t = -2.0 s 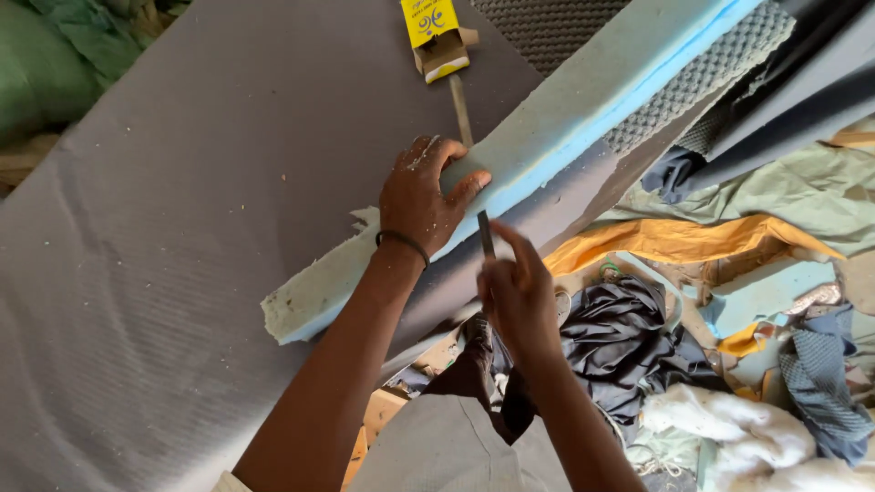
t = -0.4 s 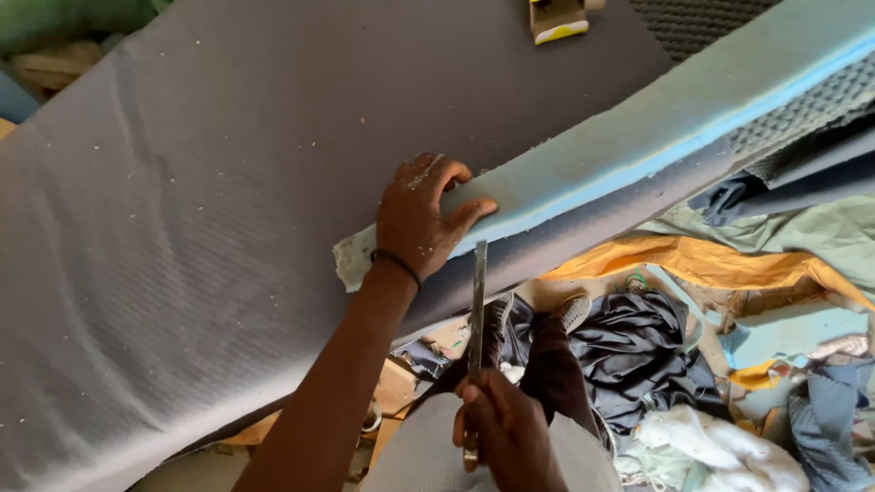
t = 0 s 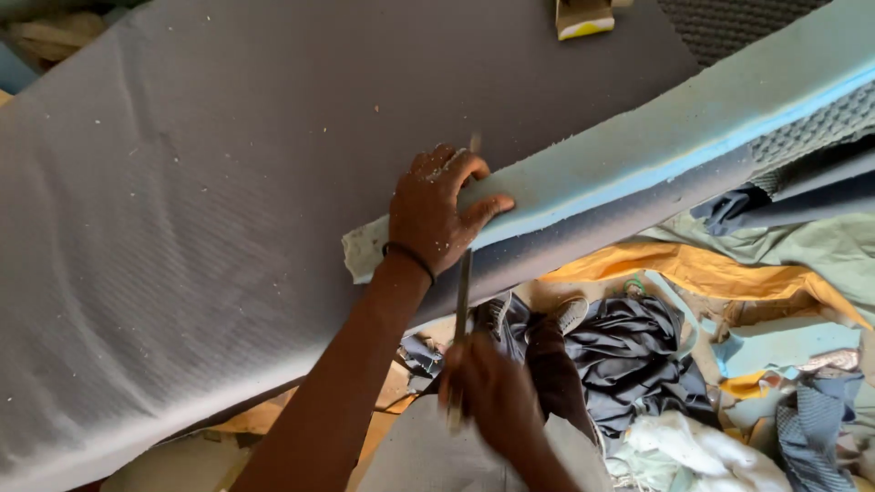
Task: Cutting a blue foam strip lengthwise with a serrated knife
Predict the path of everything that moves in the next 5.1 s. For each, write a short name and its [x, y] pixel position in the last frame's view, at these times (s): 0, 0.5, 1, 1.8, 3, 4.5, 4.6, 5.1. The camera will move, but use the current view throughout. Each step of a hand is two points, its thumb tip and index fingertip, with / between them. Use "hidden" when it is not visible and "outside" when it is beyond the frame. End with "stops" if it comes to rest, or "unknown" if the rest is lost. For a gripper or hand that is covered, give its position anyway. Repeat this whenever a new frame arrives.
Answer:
long serrated knife blade: [463, 284] [433, 316] [431, 311] [400, 189] [457, 361] [807, 261] [830, 252] outside
blue foam strip with grey-green face: [636, 148] [633, 144] [612, 149] [607, 139] [696, 94] [487, 22] stops
thick blue foam strip: [645, 178] [645, 178] [645, 178] [645, 178] [645, 178] [504, 168] [506, 170] [471, 170]
left hand: [512, 193]/[479, 178] [514, 194]/[482, 176] [406, 235]/[380, 227] [418, 233]/[366, 226] [458, 235]/[427, 185] [456, 263]/[432, 177] [513, 245]/[479, 156] [871, 86]/outside
right hand: [465, 346]/[460, 361] [439, 360]/[444, 371] [424, 384]/[428, 405] [409, 305]/[407, 326] [573, 400]/[545, 400] [746, 342]/[713, 319] [770, 331]/[737, 308] outside

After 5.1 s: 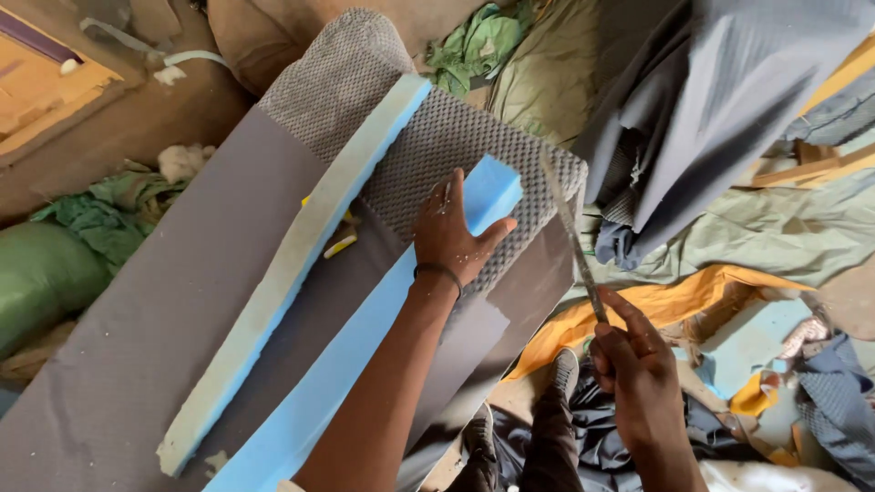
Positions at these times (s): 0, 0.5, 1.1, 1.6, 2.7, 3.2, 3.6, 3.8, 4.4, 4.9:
long serrated knife blade: [576, 249] [531, 196] [543, 235] [518, 206] [498, 238] [510, 309] [481, 252] [490, 324] [471, 334] [456, 345]
thick blue foam strip: [353, 344] [400, 297] [401, 296] [406, 304] [375, 332] [360, 335] [342, 352] [348, 347] [338, 359] [342, 357]
left hand: [508, 221]/[456, 170] [507, 205]/[480, 172] [514, 201]/[473, 176] [511, 201]/[477, 180] [510, 203]/[476, 182] [465, 261]/[425, 218] [460, 263]/[427, 229] [457, 256]/[434, 227] stops
right hand: [601, 328]/[599, 290] [570, 250]/[552, 224] [585, 300]/[568, 267] [549, 247]/[532, 219] [509, 274]/[502, 242] [539, 388]/[534, 343] [494, 288]/[488, 254] [509, 386]/[503, 346] [489, 410]/[484, 368] [474, 413]/[470, 372]

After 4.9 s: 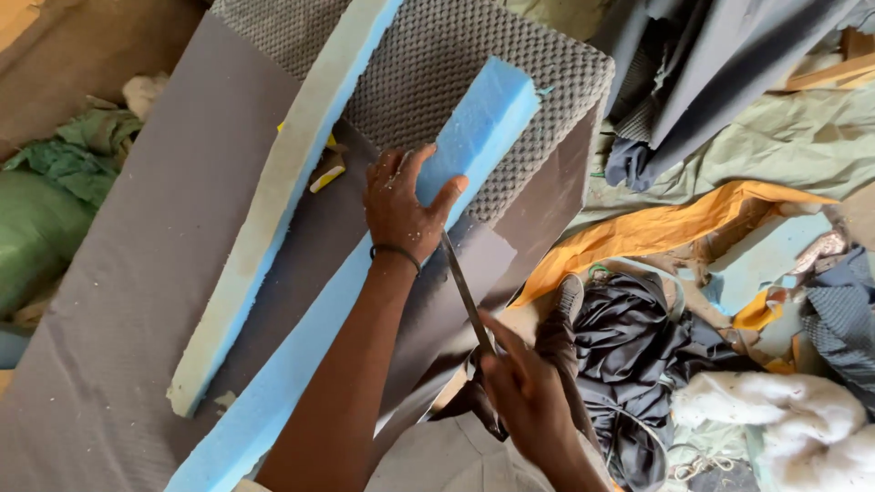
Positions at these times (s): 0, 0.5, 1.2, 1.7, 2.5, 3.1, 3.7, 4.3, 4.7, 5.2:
long serrated knife blade: [461, 282] [441, 279] [390, 188] [406, 282] [393, 341] [379, 319] [360, 342] [356, 376] [374, 390] [404, 333]
thick blue foam strip: [335, 301] [332, 300] [325, 315] [331, 305] [333, 302] [345, 298] [351, 290] [348, 293] [350, 308] [334, 286]
left hand: [461, 179]/[433, 150] [462, 181]/[432, 149] [414, 265]/[374, 228] [410, 258]/[372, 229] [408, 261]/[377, 228] [350, 304]/[331, 278] [350, 298]/[332, 284] [356, 299]/[335, 282] [336, 378]/[291, 314] [337, 341]/[292, 300]
right hand: [483, 352]/[477, 308] [465, 340]/[456, 300] [433, 287]/[428, 252] [417, 317]/[413, 279] [407, 390]/[405, 343] [390, 354]/[387, 317] [367, 385]/[370, 340] [362, 410]/[365, 369] [420, 470]/[415, 427] [460, 436]/[461, 382]

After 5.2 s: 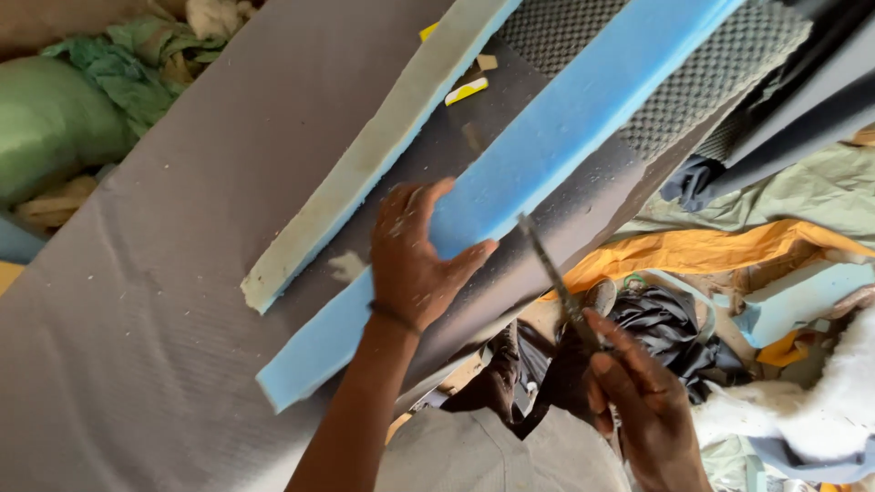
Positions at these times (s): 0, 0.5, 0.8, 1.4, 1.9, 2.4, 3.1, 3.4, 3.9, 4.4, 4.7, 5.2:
long serrated knife blade: [541, 254] [537, 221] [527, 250] [509, 279] [492, 278] [489, 296] [460, 293] [460, 330] [433, 328] [449, 347] [377, 252] [363, 273]
thick blue foam strip: [506, 178] [523, 177] [520, 188] [515, 186] [520, 180] [526, 188] [535, 181] [538, 179] [538, 176] [548, 174] [542, 176] [540, 188]
left hand: [491, 239]/[454, 186] [513, 222]/[480, 184] [510, 218]/[477, 187] [511, 213]/[479, 189] [516, 219]/[481, 186] [441, 249]/[424, 239] [448, 248]/[424, 240] [446, 244]/[424, 243] [445, 242]/[423, 242] [367, 305]/[351, 303] [377, 301]/[348, 296] [376, 299]/[342, 297]
right hand: [600, 362]/[593, 314] [553, 266]/[547, 237] [547, 325]/[544, 293] [527, 351]/[523, 317] [504, 323]/[502, 288] [518, 370]/[513, 334] [480, 341]/[472, 314] [497, 403]/[487, 365] [462, 380]/[452, 343] [495, 424]/[484, 432] [418, 340]/[421, 354] [403, 365]/[410, 382]

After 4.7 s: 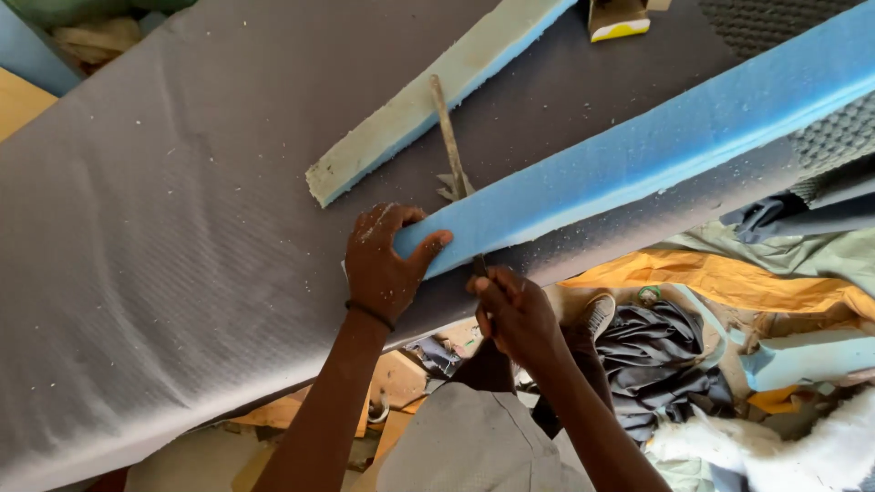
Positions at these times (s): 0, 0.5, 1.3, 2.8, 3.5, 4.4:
long serrated knife blade: [459, 184] [437, 202] [429, 317] [421, 370] [456, 376] [477, 306]
thick blue foam strip: [629, 157] [621, 170] [628, 171] [619, 186] [656, 160] [656, 160]
left hand: [454, 237]/[421, 222] [453, 234]/[416, 221] [457, 228]/[403, 226] [413, 257]/[352, 255] [415, 251]/[350, 224] [401, 139]/[376, 86]
right hand: [478, 289]/[473, 303] [453, 308]/[454, 327] [450, 368]/[446, 385] [430, 398]/[436, 410] [497, 409]/[506, 418] [575, 372]/[573, 375]

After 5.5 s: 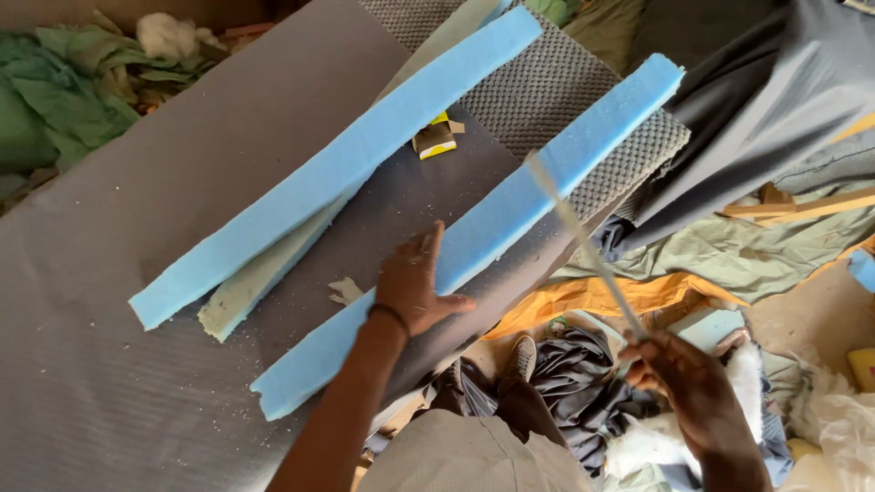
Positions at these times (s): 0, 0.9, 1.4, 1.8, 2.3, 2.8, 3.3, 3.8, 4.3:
long serrated knife blade: [591, 254] [657, 222] [640, 185] [619, 151] [592, 120] [614, 168] [610, 137] [604, 126] [593, 134]
thick blue foam strip: [479, 232] [413, 263] [391, 277] [401, 276] [402, 276] [402, 273] [403, 273] [402, 272] [393, 273]
left hand: [467, 302]/[436, 222] [506, 262]/[458, 204] [619, 174]/[581, 138] [616, 180]/[584, 140] [623, 165]/[590, 135] [625, 159]/[595, 133] [635, 154]/[608, 134] [637, 152]/[607, 134] [621, 157]/[605, 136]
right hand: [642, 353]/[624, 343] [671, 305]/[650, 293] [670, 261]/[658, 261] [659, 215]/[644, 216] [621, 182]/[609, 183] [646, 238]/[641, 260] [638, 200]/[620, 220] [621, 192]/[626, 214] [616, 207]/[613, 230]

